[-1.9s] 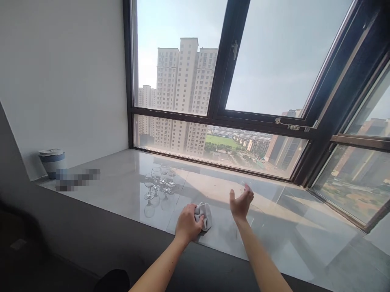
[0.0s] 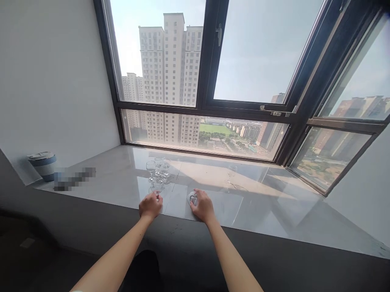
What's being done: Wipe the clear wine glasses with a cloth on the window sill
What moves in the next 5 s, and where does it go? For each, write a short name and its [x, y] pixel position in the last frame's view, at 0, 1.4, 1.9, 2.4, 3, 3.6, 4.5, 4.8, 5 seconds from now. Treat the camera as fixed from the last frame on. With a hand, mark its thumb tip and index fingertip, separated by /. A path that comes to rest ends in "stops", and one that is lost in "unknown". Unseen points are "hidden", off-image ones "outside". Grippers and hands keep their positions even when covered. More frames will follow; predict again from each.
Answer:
grey-white cloth: [193, 199] [165, 184] [165, 186] [160, 185] [160, 187] [163, 184] [167, 185] [168, 185] [170, 184]
clear wine glass: [157, 191] [167, 192] [170, 192] [168, 192] [168, 194] [169, 192] [170, 190] [171, 190] [172, 188]
left hand: [159, 197]/[158, 195] [170, 201]/[169, 204] [173, 200]/[171, 204] [170, 201]/[171, 202] [171, 201]/[171, 201] [171, 200]/[171, 203] [171, 200]/[172, 198] [172, 199]/[172, 198] [172, 197]/[171, 200]
right hand: [193, 202]/[194, 191] [168, 185]/[167, 173] [162, 181]/[168, 171] [157, 182]/[164, 178] [157, 182]/[164, 181] [164, 179]/[166, 177] unknown

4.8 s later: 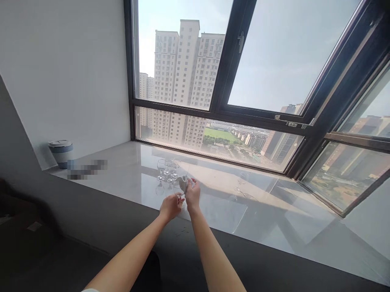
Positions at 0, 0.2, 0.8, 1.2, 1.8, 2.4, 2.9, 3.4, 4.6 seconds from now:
grey-white cloth: [184, 184] [186, 183] [182, 193] [191, 188] [193, 195] [193, 195] [193, 195] [193, 195] [188, 199]
clear wine glass: [183, 189] [184, 187] [176, 190] [174, 185] [175, 183] [239, 182] [244, 189] stops
left hand: [182, 199]/[182, 198] [182, 196]/[180, 199] [174, 190]/[175, 196] [176, 188]/[174, 197] [178, 195]/[181, 189] [181, 193]/[179, 188] [181, 194]/[179, 190] [181, 195]/[179, 191] [175, 194]/[176, 193]
right hand: [190, 178]/[191, 178] [191, 180]/[193, 178] [184, 190]/[185, 187] [193, 186]/[194, 184] [169, 190]/[177, 171] [232, 177]/[247, 171] [242, 184]/[259, 181] [241, 183]/[258, 180] [192, 203]/[194, 191]

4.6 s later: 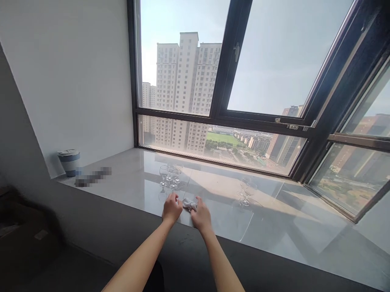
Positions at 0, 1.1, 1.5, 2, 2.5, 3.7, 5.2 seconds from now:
grey-white cloth: [190, 205] [193, 204] [194, 205] stops
clear wine glass: [172, 180] [172, 180] [174, 179] [172, 188] [172, 191] stops
left hand: [177, 200]/[179, 199] [177, 192]/[175, 190] [180, 189]/[177, 184] [177, 200]/[176, 196] [176, 200]/[175, 201] stops

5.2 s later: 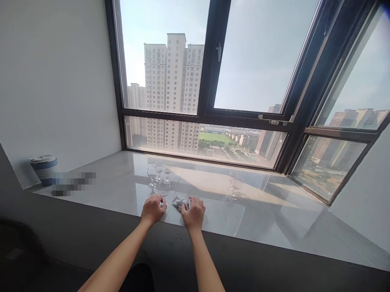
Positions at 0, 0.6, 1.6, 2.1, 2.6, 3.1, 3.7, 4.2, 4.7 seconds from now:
grey-white cloth: [181, 204] [182, 204] [184, 202] [164, 189] [161, 187] [160, 186] [161, 189] stops
right hand: [186, 204]/[189, 198] [188, 204]/[194, 197] [191, 198]/[192, 186] [167, 188]/[164, 175] [164, 185]/[161, 175] [165, 183]/[161, 176] [159, 187]/[158, 178] [162, 187]/[159, 178] [162, 190]/[157, 182]

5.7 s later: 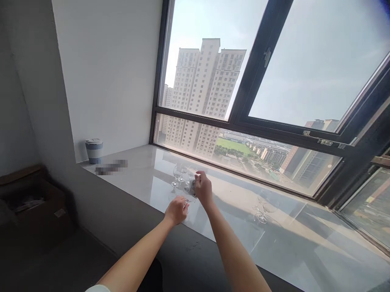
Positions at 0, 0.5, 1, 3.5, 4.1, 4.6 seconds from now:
grey-white cloth: [193, 187] [194, 184] [194, 194] [206, 210] stops
clear wine glass: [189, 192] [189, 191] [190, 194] [188, 184] [274, 220] [269, 218]
right hand: [198, 176]/[196, 173] [195, 182]/[194, 177] [196, 194]/[201, 185] [185, 184]/[198, 172] [272, 210]/[296, 211] [265, 210]/[284, 210]

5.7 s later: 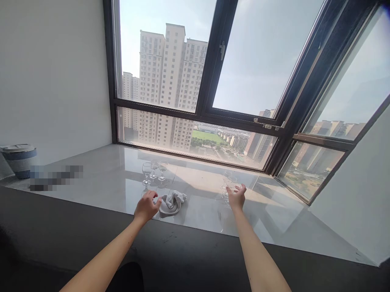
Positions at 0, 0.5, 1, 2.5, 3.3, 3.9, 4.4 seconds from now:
grey-white cloth: [172, 203] [172, 203] [172, 203] [204, 207] [212, 204] [179, 189] [184, 182]
clear wine glass: [147, 172] [147, 172] [147, 172] [148, 174] [175, 193] [174, 196] [177, 191]
left hand: [160, 197]/[158, 198] [160, 197]/[158, 199] [159, 197]/[158, 199] [150, 178]/[148, 181] [174, 202]/[173, 204] [174, 203]/[173, 207] [174, 201]/[175, 203]
right hand: [228, 186]/[241, 184] [227, 186]/[241, 183] [208, 191]/[219, 183] [199, 211]/[202, 199] [207, 205]/[212, 197] [180, 188]/[177, 178] [179, 187]/[179, 172]

